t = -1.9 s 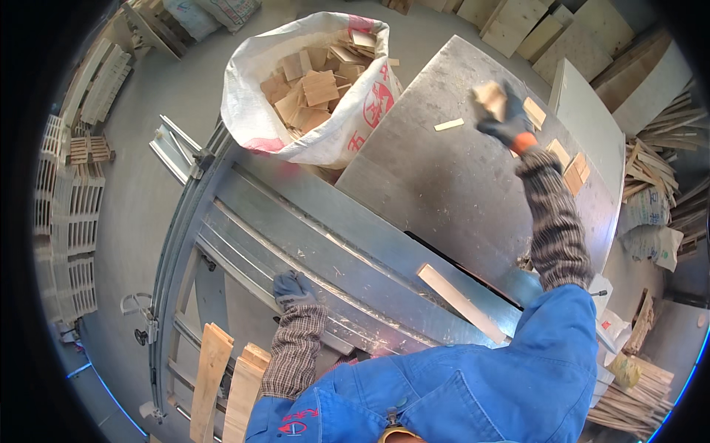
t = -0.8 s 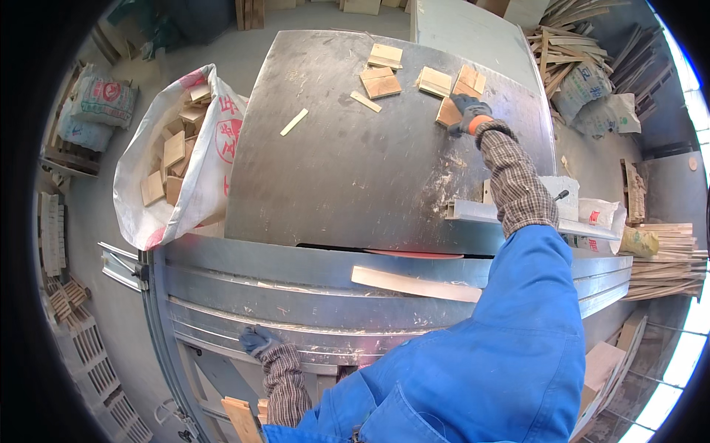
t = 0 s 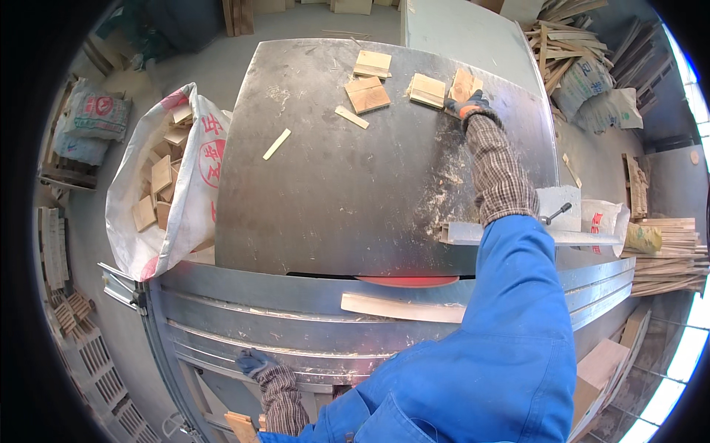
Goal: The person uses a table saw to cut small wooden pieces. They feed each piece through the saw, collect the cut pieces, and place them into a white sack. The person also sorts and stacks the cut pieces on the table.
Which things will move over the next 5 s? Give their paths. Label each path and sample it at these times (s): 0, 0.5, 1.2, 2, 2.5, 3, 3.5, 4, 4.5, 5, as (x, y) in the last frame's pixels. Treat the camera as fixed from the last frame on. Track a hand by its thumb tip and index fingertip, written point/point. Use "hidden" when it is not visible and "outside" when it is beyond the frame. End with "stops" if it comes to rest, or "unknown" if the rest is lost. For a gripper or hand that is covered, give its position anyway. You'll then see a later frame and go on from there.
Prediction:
white woven sack: (166, 182) (166, 182) (166, 182) (166, 182) (166, 182) (166, 182) (166, 182) (166, 182) (183, 180) (179, 188)
metal sliding saw table: (297, 327) (297, 327) (297, 327) (297, 327) (297, 327) (297, 327) (297, 327) (297, 327) (245, 319) (233, 328)
bunch of brown wood blocks: (464, 87) (464, 75) (414, 83) (148, 177) hidden hidden hidden hidden hidden hidden
small pale wood block stack: (427, 91) (427, 91) (405, 86) hidden hidden hidden hidden hidden hidden hidden
square tan wood block stack: (367, 94) (367, 94) (367, 94) (367, 94) (352, 91) (354, 91) (364, 54) (216, 57) hidden hidden
square pale wood block stack: (373, 64) (373, 64) (373, 64) (373, 64) (373, 64) (373, 64) (362, 54) (212, 59) hidden hidden
left hand: (252, 348)/(246, 355) (253, 356)/(250, 360) (262, 349)/(258, 352) (267, 347)/(264, 349) (264, 349)/(263, 352) (260, 350)/(261, 353) (267, 353)/(265, 357) (267, 344)/(261, 345) (271, 345)/(266, 349) (262, 344)/(268, 350)
right hand: (446, 103)/(481, 92) (456, 82)/(484, 78) (422, 103)/(429, 61) (164, 169)/(148, 117) (352, 121)/(353, 89) (354, 101)/(376, 76) (358, 64)/(386, 49) (220, 75)/(236, 41) (222, 152)/(211, 148) (238, 149)/(232, 149)

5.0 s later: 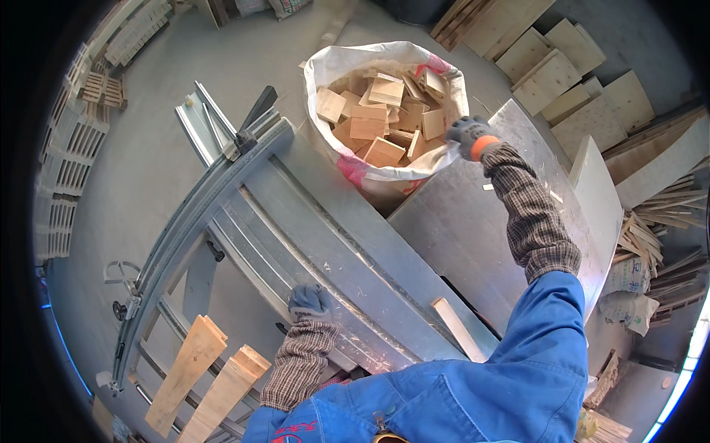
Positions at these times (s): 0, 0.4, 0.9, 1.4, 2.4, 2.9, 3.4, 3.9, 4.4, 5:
white woven sack: (385, 116) (391, 115) (393, 113) outside stops
metal sliding saw table: (311, 253) (311, 253) (311, 253) (311, 253) (317, 281) (363, 310) (368, 308) (365, 316) (357, 310) (354, 311)
left hand: (320, 288)/(316, 296) (326, 289)/(320, 291) (325, 284)/(317, 288) (326, 285)/(318, 288) (263, 408)/(248, 408) (269, 397)/(256, 387) (261, 392)/(252, 385) (258, 394)/(252, 390) (265, 393)/(256, 387) (263, 407)/(250, 397)
right hand: (458, 147)/(449, 140) (376, 189)/(385, 181) (422, 192)/(398, 152) (338, 178)/(339, 143) (339, 362)/(333, 348) (439, 385)/(439, 376) (467, 401)/(469, 395) (468, 404)/(470, 402) (464, 415)/(469, 413) (464, 419)/(476, 412)

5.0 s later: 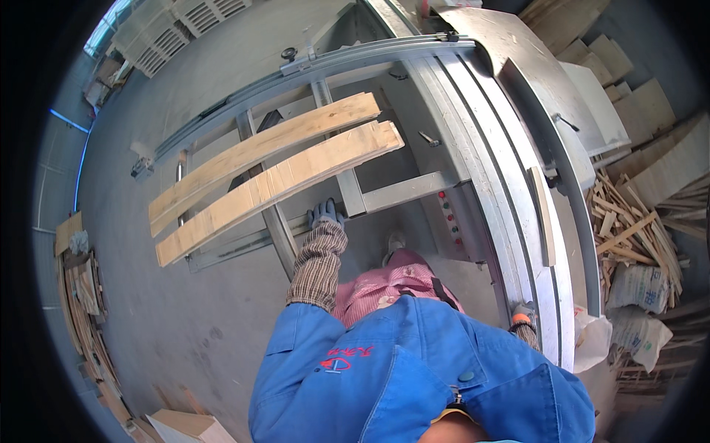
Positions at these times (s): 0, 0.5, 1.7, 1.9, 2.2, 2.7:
metal sliding saw table: (457, 138) (449, 149) (444, 129) stops
long narrow wood strip: (544, 216) (544, 216) (537, 209) (539, 210) (539, 211) (538, 161)
long wooden plank: (257, 147) (257, 147) (266, 144) (266, 151) (275, 147) (386, 83)
left hand: (338, 215)/(328, 201) (330, 223)/(319, 209) (271, 170)/(266, 142) (266, 172)/(265, 143) (268, 150)/(266, 140) (381, 97)/(373, 76)
right hand: (519, 304)/(528, 302) (518, 308)/(523, 314) (538, 250)/(549, 245) (538, 249)/(549, 246) (538, 252)/(549, 249) (540, 199)/(545, 201)

